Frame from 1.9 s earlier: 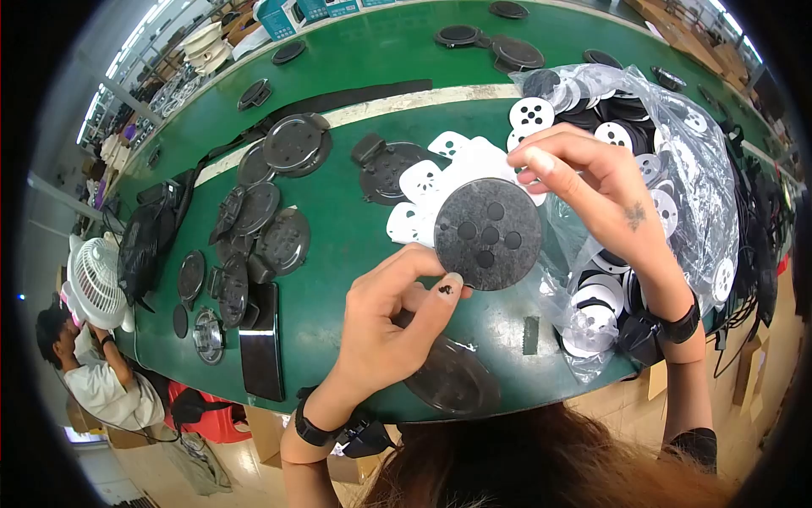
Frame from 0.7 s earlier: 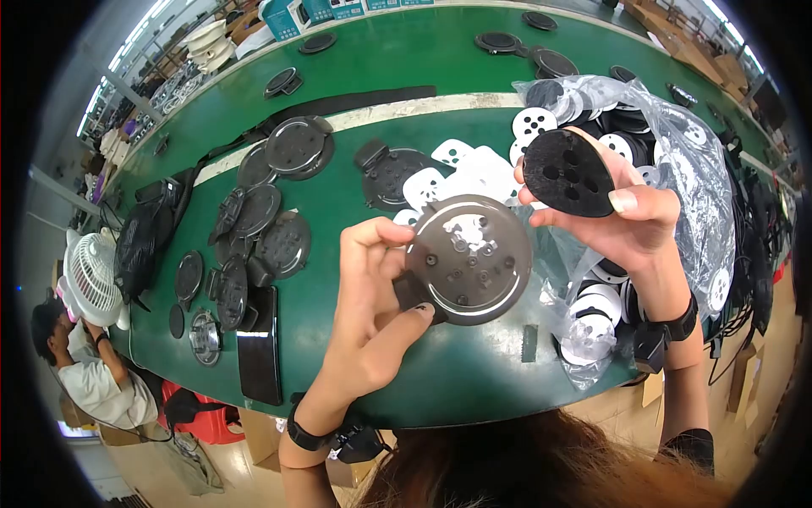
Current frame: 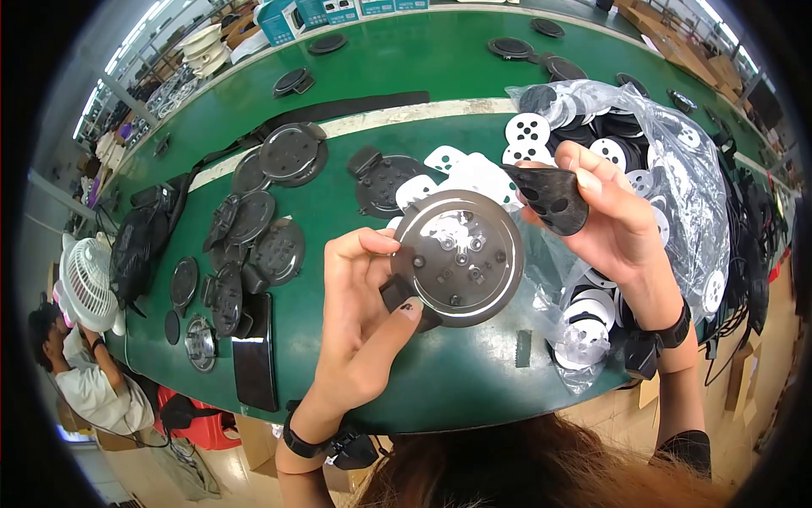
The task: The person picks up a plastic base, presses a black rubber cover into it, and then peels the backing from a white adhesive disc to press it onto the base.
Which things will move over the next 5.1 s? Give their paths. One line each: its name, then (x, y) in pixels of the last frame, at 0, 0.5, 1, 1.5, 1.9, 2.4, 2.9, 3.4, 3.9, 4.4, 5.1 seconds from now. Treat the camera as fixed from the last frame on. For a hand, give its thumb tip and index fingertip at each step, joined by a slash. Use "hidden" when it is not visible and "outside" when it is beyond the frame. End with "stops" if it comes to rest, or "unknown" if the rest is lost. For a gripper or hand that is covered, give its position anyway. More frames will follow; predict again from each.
black rubber pad: (551, 198) (514, 218) (492, 239) (483, 241) (479, 245) (472, 251) (490, 285) (490, 5) stops
smoky round plastic base: (457, 257) (463, 260) (463, 265) (468, 270) (466, 255) (471, 243) (491, 283) (489, 7) stops
smoky round plastic base: (278, 250) (278, 250) (278, 250) (278, 250) (278, 250) (278, 250) (278, 250) (274, 244) (345, 237) (341, 241) (403, 205)
black rubber pad: hidden hidden hidden hidden hidden hidden hidden hidden (606, 233) (604, 220) (551, 202)
white perforated backing paper: hidden hidden hidden hidden hidden hidden hidden hidden (606, 233) (604, 220) (571, 222)
left hand: (413, 312)/(388, 233) (437, 318)/(409, 252) (458, 325)/(417, 270) (464, 327)/(424, 273) (459, 324)/(417, 289) (425, 313)/(375, 269) (450, 320)/(420, 249) (331, 261)/(298, 230) (355, 260)/(314, 213) (315, 245)/(288, 228) (325, 223)/(331, 219)
right hand: (587, 177)/(558, 170) (531, 211)/(551, 197) (506, 238)/(533, 219) (502, 249)/(528, 229) (488, 300)/(518, 248) (519, 247)/(512, 191) (523, 251)/(564, 278) (577, 130)/(543, 114) (589, 236)/(605, 209) (598, 223)/(606, 206) (586, 192)/(578, 184)

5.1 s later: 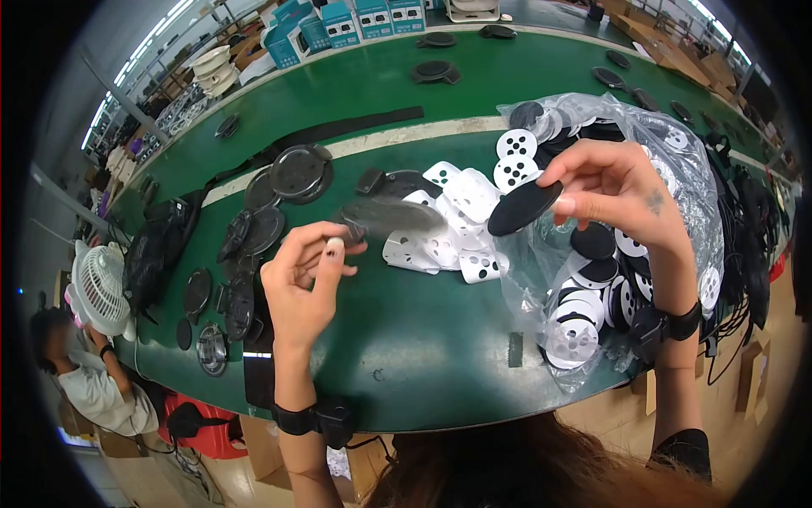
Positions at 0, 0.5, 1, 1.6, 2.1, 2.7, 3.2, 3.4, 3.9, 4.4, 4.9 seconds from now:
smoky round plastic base: (396, 216) (450, 328) (478, 369) (465, 348) (472, 328) (458, 326) (452, 323) (454, 321) (458, 320) (470, 329) (487, 349)
black rubber pad: (524, 207) (509, 229) (505, 230) (501, 234) (474, 266) (462, 260) (460, 261) (459, 263) (466, 263) (470, 258) (494, 285)
white perforated backing paper: (550, 226) (509, 229) (504, 230) (500, 234) (475, 266) (463, 261) (461, 263) (460, 265) (475, 247) hidden hidden
left hand: (330, 232)/(335, 230) (411, 276)/(405, 248) (452, 355)/(441, 307) (477, 352)/(469, 316) (459, 315)/(463, 301) (450, 302)/(447, 299) (455, 309)/(455, 298) (456, 308)/(454, 299) (440, 303)/(436, 301) (433, 302)/(436, 309) (453, 323)/(457, 328)
right hand: (554, 195)/(549, 189) (523, 206)/(533, 217) (516, 208)/(531, 222) (517, 208)/(512, 202) (492, 264)/(487, 244) (497, 308)/(488, 286) (488, 321)/(486, 295) (494, 322)/(491, 298) (517, 261)/(508, 247) (515, 196)/(484, 175) (537, 352)/(448, 266)

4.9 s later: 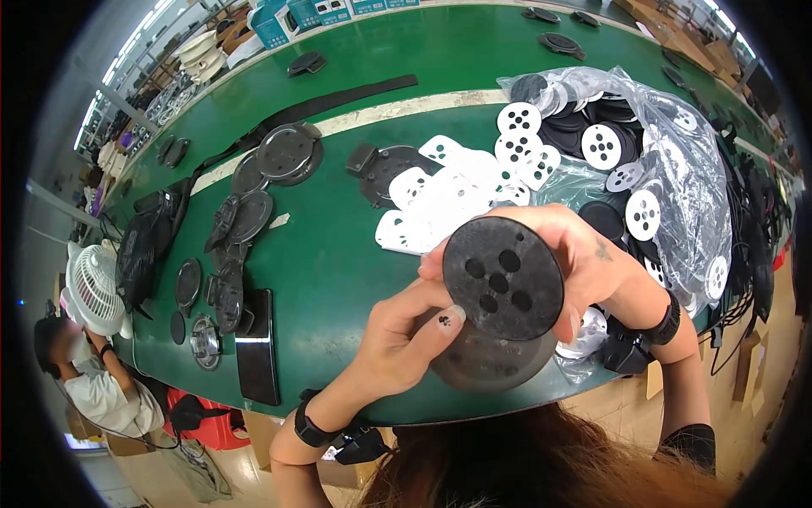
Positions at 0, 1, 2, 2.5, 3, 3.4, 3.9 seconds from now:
smoky round plastic base: (492, 348) (505, 337) (439, 257) (442, 260) (444, 237) (480, 298) (435, 43)
black rubber pad: (502, 278) (511, 253) (483, 234) (467, 238) (447, 241) (480, 301) (434, 39)
left hand: (454, 315)/(458, 320) (444, 307)/(479, 277) (414, 307)/(391, 219) (428, 311)/(404, 222) (415, 292)/(381, 217) (451, 303)/(434, 238) (335, 229)/(313, 194)
right hand: (551, 355)/(448, 254) (557, 258)/(461, 203) (498, 230)/(513, 218) (500, 253)/(507, 228) (462, 298)/(483, 188) (505, 273)/(530, 280) (542, 156)/(531, 130)

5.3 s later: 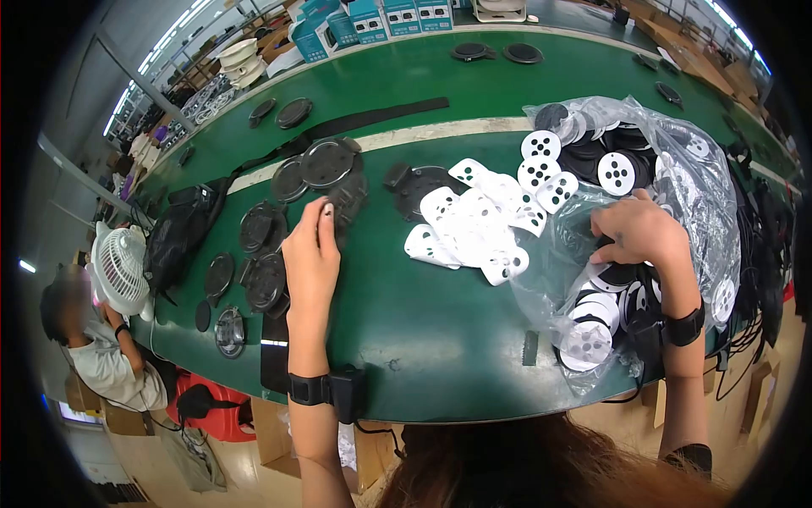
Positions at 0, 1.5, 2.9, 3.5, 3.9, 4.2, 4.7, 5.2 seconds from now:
smoky round plastic base: (345, 201) (451, 280) (456, 266) (457, 253) (460, 243) (459, 242) (451, 239) (470, 280)
black rubber pad: (612, 237) (516, 245) (482, 235) (465, 245) (461, 252) (461, 252) (476, 251) (466, 234)
white perforated backing paper: hidden hidden hidden (465, 245) (461, 252) (461, 253) (492, 229) hidden
left hand: (328, 210)/(326, 198) (419, 261)/(414, 220) (455, 276)/(462, 263) (450, 279)/(462, 263) (462, 285)/(464, 281) (465, 286)/(462, 289) (452, 279)/(450, 292) (436, 264)/(449, 284)
right hand: (601, 264)/(605, 230) (528, 237)/(527, 237) (508, 242)/(505, 193) (498, 284)/(496, 263) (493, 304)/(494, 284) (487, 306)/(492, 284) (530, 234)/(533, 223) (522, 209)/(511, 168)

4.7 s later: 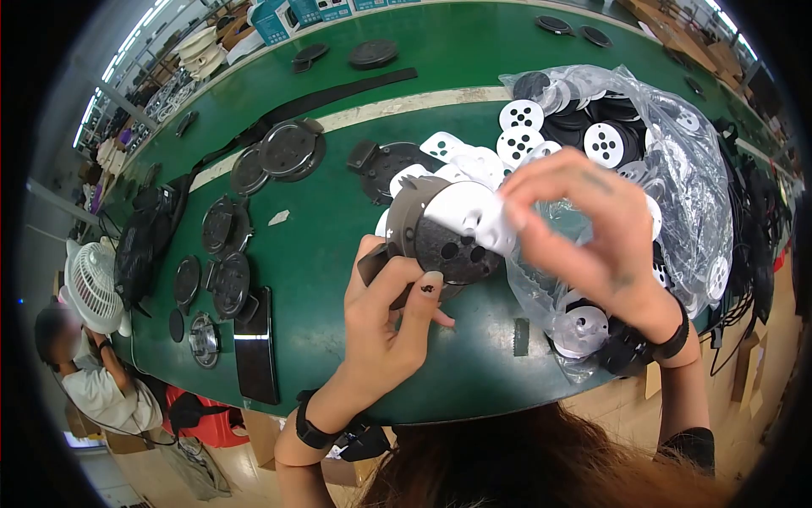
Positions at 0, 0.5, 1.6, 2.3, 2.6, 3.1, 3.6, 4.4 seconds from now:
smoky round plastic base: (426, 229) (453, 276) (497, 354) (460, 289) (419, 223) (448, 244) stops
black rubber pad: (458, 241) (445, 220) (467, 252) (490, 198) (513, 192) (484, 218) (472, 220) (454, 247)
left hand: (430, 276)/(429, 287) (410, 258)/(427, 279) (439, 292)/(461, 335) (390, 271)/(412, 235) (392, 277)/(373, 211) (435, 307)/(409, 270) (437, 304)/(410, 271) (415, 275)/(397, 228)
right hand: (523, 219)/(526, 205) (512, 189)/(496, 140) (487, 304)/(467, 196) (507, 288)/(485, 146) (550, 182)/(480, 155) (499, 216)/(485, 182) (486, 235)/(482, 193) (489, 233)/(490, 219)

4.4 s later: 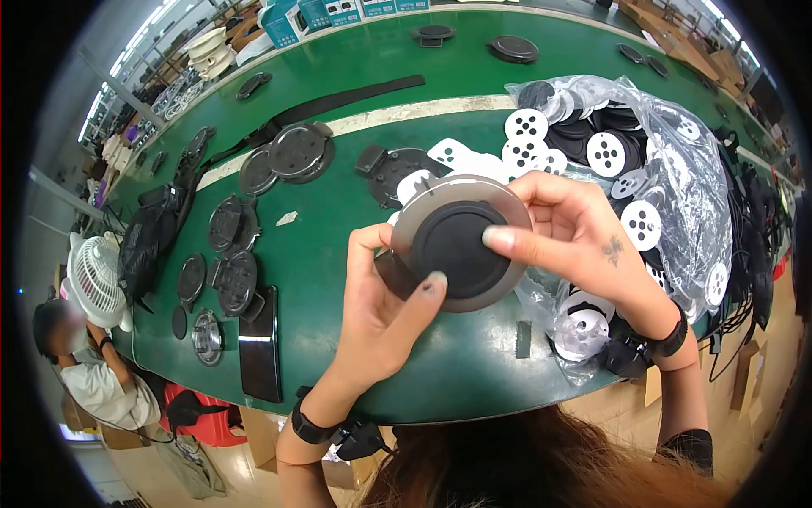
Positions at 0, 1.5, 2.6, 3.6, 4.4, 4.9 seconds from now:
smoky round plastic base: (461, 243) (609, 57) stops
black rubber pad: (462, 249) (608, 54) stops
smoky round plastic base: (237, 283) (340, 221) (336, 288) (403, 353) (474, 361) (476, 352)
black rubber pad with white backing: (605, 152) (605, 152) (608, 153) (579, 171) (467, 246) (459, 259)
left hand: (425, 274)/(408, 229) (362, 252)/(354, 210) (342, 228)/(332, 228) (411, 260)/(418, 261) (462, 304)/(460, 294) (464, 310)/(456, 305)
right hand: (497, 234)/(497, 222) (564, 198)/(579, 179) (619, 195)/(620, 169) (593, 157)/(595, 146) (488, 288)/(494, 265) (492, 328)/(491, 288)

